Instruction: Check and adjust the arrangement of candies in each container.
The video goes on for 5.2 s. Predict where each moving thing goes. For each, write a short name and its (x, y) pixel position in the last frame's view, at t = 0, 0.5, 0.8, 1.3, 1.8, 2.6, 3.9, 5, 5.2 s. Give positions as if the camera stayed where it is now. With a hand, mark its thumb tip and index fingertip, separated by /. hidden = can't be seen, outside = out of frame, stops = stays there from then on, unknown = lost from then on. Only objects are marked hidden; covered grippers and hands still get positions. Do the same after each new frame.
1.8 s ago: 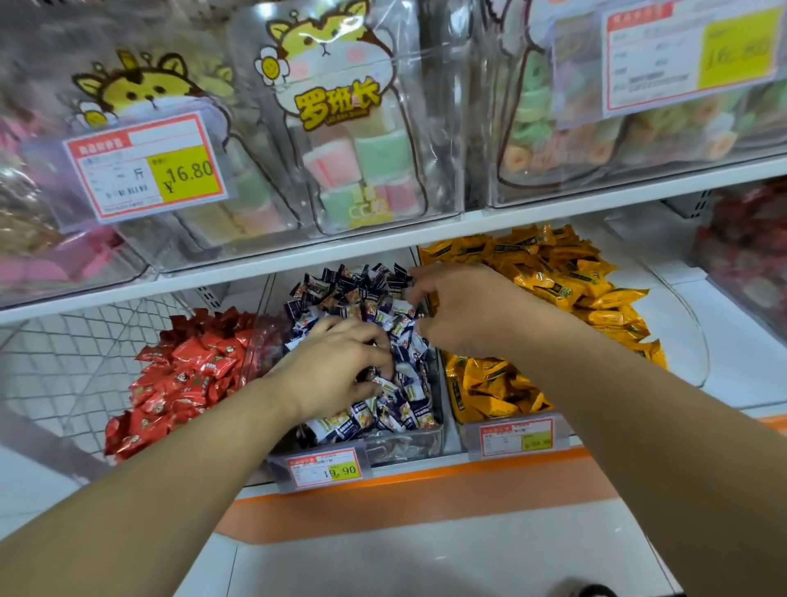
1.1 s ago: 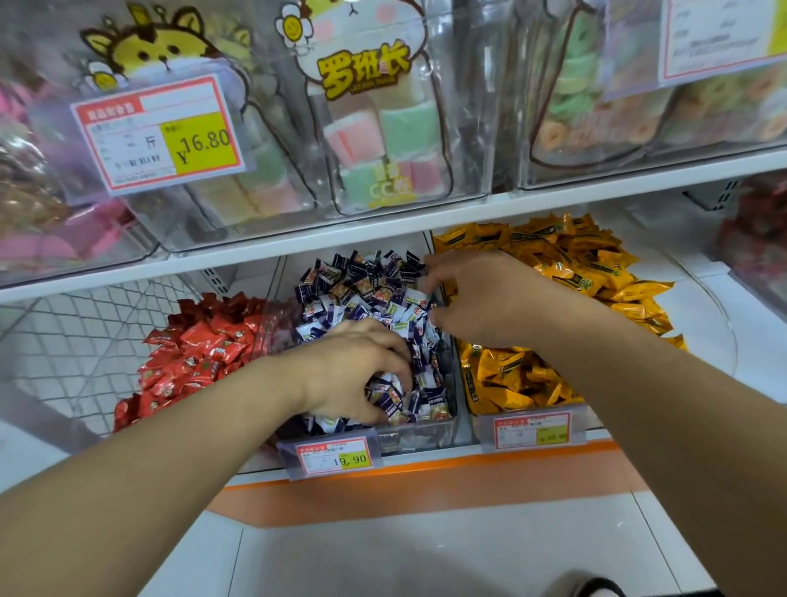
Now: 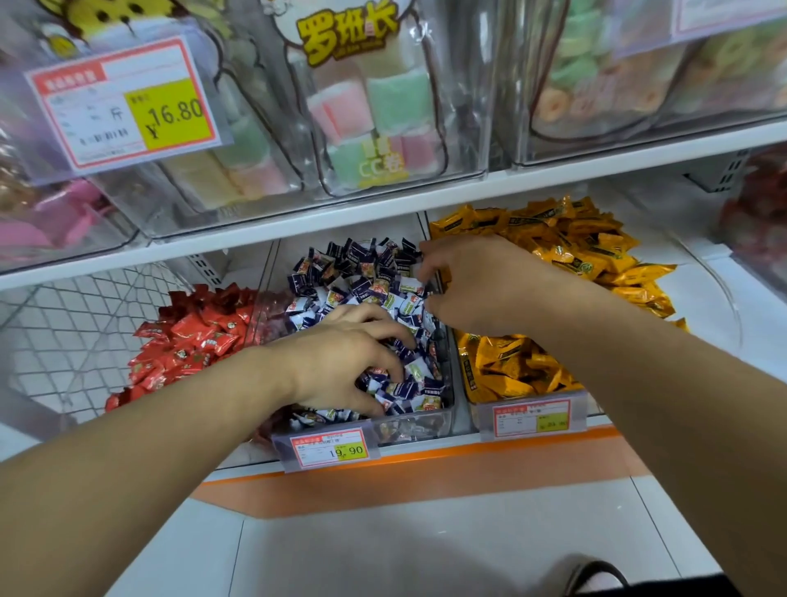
pile of purple-and-white wrapped candies: (365, 332) (364, 332) (365, 334) (365, 333) (367, 334) (365, 336) (366, 340) (375, 343) (373, 347)
left hand: (387, 414)/(407, 381) (356, 370)/(376, 360) (394, 390)/(413, 376) (370, 414)/(393, 388) (354, 389)/(383, 373) (410, 343)/(418, 293) (401, 335)/(404, 314) (431, 296)/(427, 253) (434, 309)/(433, 273)
right hand: (435, 295)/(415, 270) (439, 300)/(415, 276) (436, 299)/(415, 276) (448, 302)/(431, 288) (447, 300)/(434, 292) (427, 296)/(413, 266) (440, 300)/(419, 267) stops

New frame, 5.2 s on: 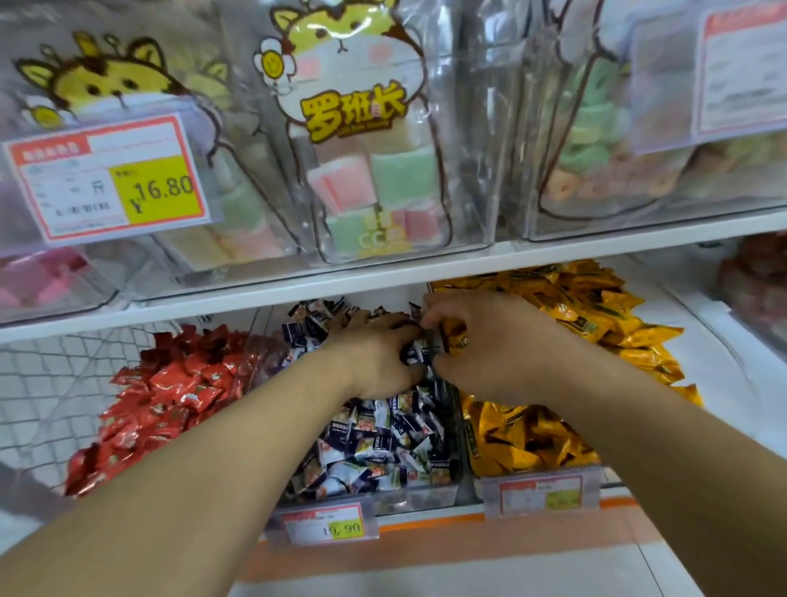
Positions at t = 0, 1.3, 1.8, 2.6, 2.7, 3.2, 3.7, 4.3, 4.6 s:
left hand: (431, 363)/(430, 323) (398, 367)/(393, 356) (380, 329)/(366, 300) (415, 371)/(395, 317) (404, 358)/(383, 300) (415, 354)/(379, 318) (416, 361)/(388, 325) (419, 408)/(410, 340) (405, 374)/(391, 313)
right hand: (440, 357)/(422, 328) (439, 361)/(420, 323) (433, 357)/(412, 318) (429, 349)/(404, 317) (430, 350)/(407, 320) (433, 348)/(410, 314) (434, 350)/(408, 317) (435, 354)/(417, 338) (436, 353)/(422, 337)

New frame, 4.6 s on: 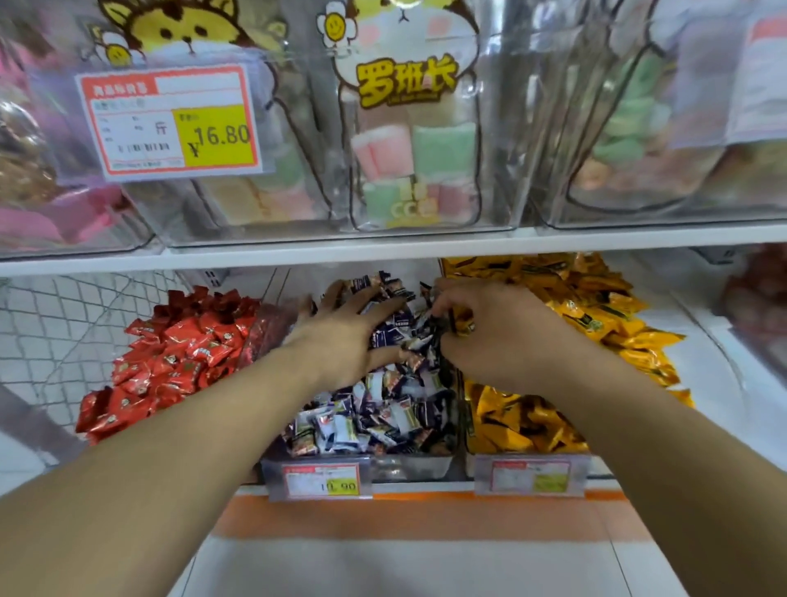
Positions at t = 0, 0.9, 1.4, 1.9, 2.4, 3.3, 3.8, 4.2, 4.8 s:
pile of red wrapped candies: (176, 367) (171, 377) (204, 374) (170, 377) (204, 368) (202, 365) (202, 367) (185, 370) (194, 367)
left hand: (411, 352)/(402, 294) (224, 353)/(233, 312) (242, 315)/(244, 281) (232, 420)/(246, 353) (247, 354)/(251, 304) (241, 357)/(260, 317) (220, 346)/(238, 313) (227, 375)/(252, 327) (194, 419)/(226, 385)
right hand: (445, 333)/(433, 316) (260, 350)/(241, 297) (204, 396)/(200, 339) (209, 397)/(211, 352) (219, 396)/(219, 358) (225, 393)/(217, 355) stops

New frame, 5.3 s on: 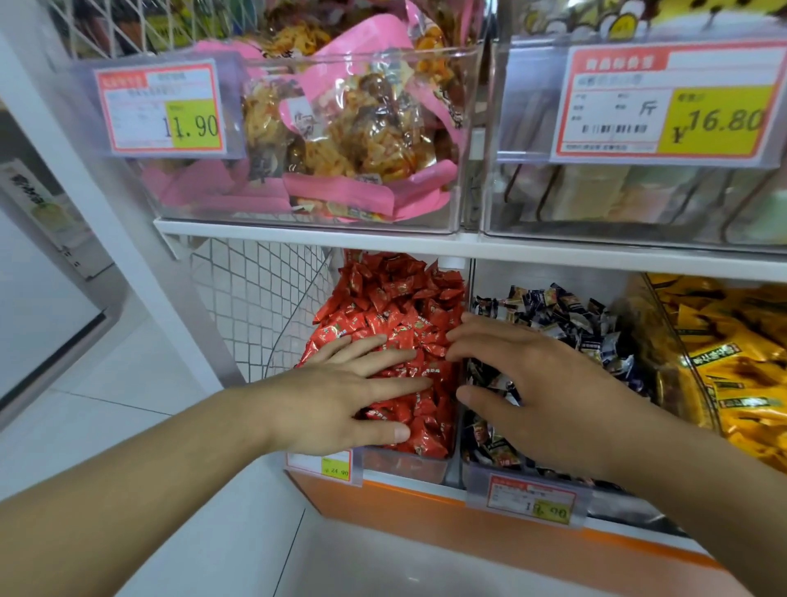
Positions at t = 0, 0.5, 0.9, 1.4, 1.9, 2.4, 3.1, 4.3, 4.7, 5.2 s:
pile of red wrapped candies: (390, 352) (385, 350) (389, 353) (384, 344) (404, 343) (411, 346) (413, 338) (413, 339) (413, 342) (395, 346)
left hand: (408, 431)/(433, 377) (430, 370)/(446, 320) (440, 369)/(456, 312) (298, 360)/(295, 300) (288, 350)/(291, 297) (284, 353)/(282, 297) (284, 350)/(282, 296) (289, 350)/(284, 294) (289, 350)/(285, 296) (292, 350)/(293, 293)
right hand: (457, 386)/(438, 346) (457, 387)/(440, 353) (455, 389)/(440, 353) (354, 393)/(335, 336) (321, 411)/(308, 373) (361, 387)/(357, 355) (340, 415)/(330, 393) (353, 394)/(339, 376) (357, 374)/(346, 357) (383, 353)/(363, 320)

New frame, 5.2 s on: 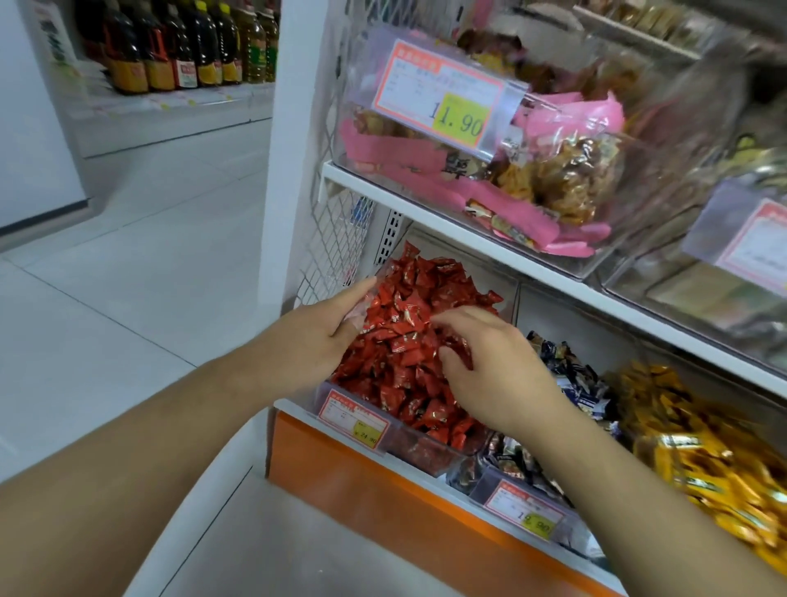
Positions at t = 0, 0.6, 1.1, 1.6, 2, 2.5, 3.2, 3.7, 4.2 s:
pile of red wrapped candies: (414, 345) (413, 313) stops
pile of yellow wrapped candies: (701, 462) (701, 462) (721, 496) (674, 485) (718, 500) (699, 491) (701, 490) (697, 489) (704, 491)
left hand: (368, 317)/(384, 268) (603, 422)/(612, 379) outside (768, 499)/(786, 448) outside outside outside outside outside
right hand: (444, 348)/(432, 313) (662, 455)/(648, 404) outside outside outside outside outside outside outside

